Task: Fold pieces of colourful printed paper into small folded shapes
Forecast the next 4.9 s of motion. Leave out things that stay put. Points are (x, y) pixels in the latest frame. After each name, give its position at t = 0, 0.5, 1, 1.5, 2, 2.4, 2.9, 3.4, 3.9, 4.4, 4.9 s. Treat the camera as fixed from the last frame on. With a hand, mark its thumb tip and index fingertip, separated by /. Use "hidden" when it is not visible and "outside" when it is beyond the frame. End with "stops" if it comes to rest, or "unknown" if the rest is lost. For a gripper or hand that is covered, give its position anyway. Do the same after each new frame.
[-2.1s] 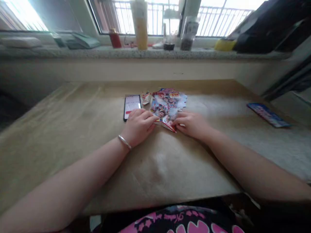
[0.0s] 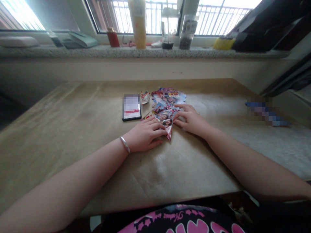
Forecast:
left hand: (163, 142)/(170, 135) (162, 142)/(172, 138) (161, 140)/(171, 133) (162, 142)/(171, 133) (162, 142)/(172, 134) (162, 142)/(171, 132) (162, 141)/(169, 130) (162, 140)/(170, 131) (162, 140)/(170, 131) (162, 140)/(170, 127) (163, 141)/(169, 128)
right hand: (174, 121)/(173, 120) (177, 117)/(176, 119) (178, 114)/(175, 115) (178, 113)/(176, 112) (176, 112)/(177, 108) (175, 116)/(176, 115) (174, 116)/(177, 106) (170, 119)/(174, 109) (172, 119)/(173, 110) (173, 118)/(176, 106) (172, 117)/(177, 117)

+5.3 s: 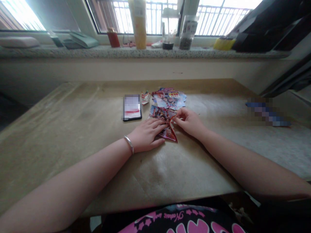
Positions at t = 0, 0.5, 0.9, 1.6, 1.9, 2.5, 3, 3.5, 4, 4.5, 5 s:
folded colourful printed paper sheet: (166, 122) (166, 121) (166, 121) (165, 124) (164, 123) (161, 122) (160, 122) (158, 120) (160, 117) (161, 116) (162, 116)
left hand: (165, 141)/(169, 127) (165, 140)/(167, 125) (164, 135)/(165, 110) (166, 139)/(165, 109) (165, 139)/(165, 109) (162, 130)/(162, 105) (160, 126)/(164, 111) (163, 125)/(163, 114) (165, 123)/(164, 122) (166, 122)/(163, 122) (167, 123)/(166, 122)
right hand: (173, 119)/(177, 120) (173, 118)/(178, 118) (172, 118)/(176, 117) (170, 126)/(168, 120) (169, 124)/(171, 120) (170, 122)/(170, 122) stops

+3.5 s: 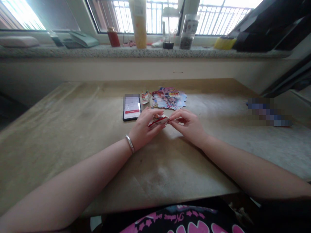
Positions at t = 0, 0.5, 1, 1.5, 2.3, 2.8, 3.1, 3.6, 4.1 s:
folded colourful printed paper sheet: (158, 120) (160, 117) (162, 116) (163, 116) (166, 114) (166, 114) (166, 115) (168, 117) (168, 117)
left hand: (164, 125)/(164, 114) (165, 123)/(164, 122) (167, 122)/(163, 122) (168, 123)/(167, 122) (162, 121)/(163, 120) (161, 119)/(161, 118) (161, 119)/(161, 117) (159, 120)/(159, 119) (159, 120)/(161, 120)
right hand: (169, 122)/(170, 123) (169, 122)/(170, 122) (170, 122)/(172, 123) (170, 123)/(170, 124) (172, 121)/(171, 121) stops

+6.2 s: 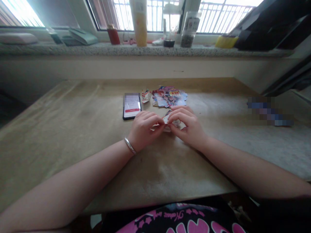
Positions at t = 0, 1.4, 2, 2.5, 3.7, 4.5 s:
folded colourful printed paper sheet: (167, 121) (166, 120) (166, 120) (167, 121) (167, 119) (169, 115)
left hand: (165, 125)/(162, 126) (163, 126)/(159, 130) (163, 125)/(160, 129) (162, 124)/(159, 128) (166, 125)/(162, 128) (163, 125)/(160, 120)
right hand: (170, 124)/(168, 125) (169, 124)/(169, 126) (170, 125)/(170, 125) (173, 123)/(171, 124) (170, 124)/(170, 125) (176, 118)/(176, 120)

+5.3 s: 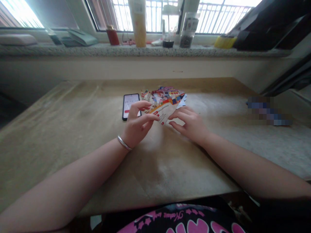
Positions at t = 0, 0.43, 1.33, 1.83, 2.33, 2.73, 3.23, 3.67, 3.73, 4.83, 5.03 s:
folded colourful printed paper sheet: (164, 110) (164, 110) (164, 121) stops
left hand: (154, 118)/(158, 120) (159, 126)/(161, 125) (158, 126)/(153, 126) (162, 136)/(165, 131) (162, 137)/(167, 132) (162, 139)/(168, 134) (163, 142)/(171, 136) (164, 144)/(173, 137) stops
right hand: (171, 122)/(170, 121) (174, 120)/(173, 120) (175, 128)/(172, 128) (175, 129)/(171, 128) (173, 123)/(172, 125) (173, 120)/(174, 118) (175, 118)/(174, 118) (174, 117)/(173, 117) (173, 118)/(172, 117) (174, 122)/(173, 121) (175, 120)/(173, 122)

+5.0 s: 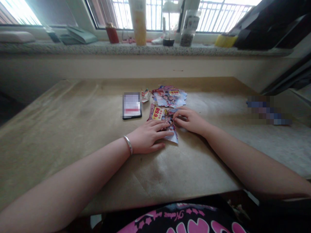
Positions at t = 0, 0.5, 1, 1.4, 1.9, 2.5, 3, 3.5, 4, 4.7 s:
left hand: (165, 145)/(174, 134) (168, 143)/(172, 133) (166, 145)/(172, 133) (166, 145)/(172, 133) (166, 146)/(171, 133) (166, 145)/(173, 133) (165, 143)/(170, 130) (167, 143)/(168, 110) (170, 145)/(168, 108) (165, 128)/(163, 103)
right hand: (176, 120)/(174, 121) (178, 125)/(174, 125) (174, 125)/(172, 126) (174, 124)/(172, 125) (173, 125)/(172, 125) (174, 118)/(171, 116) (171, 116)/(174, 109) (170, 116)/(176, 121) (169, 116)/(174, 121) (170, 117)/(174, 117)

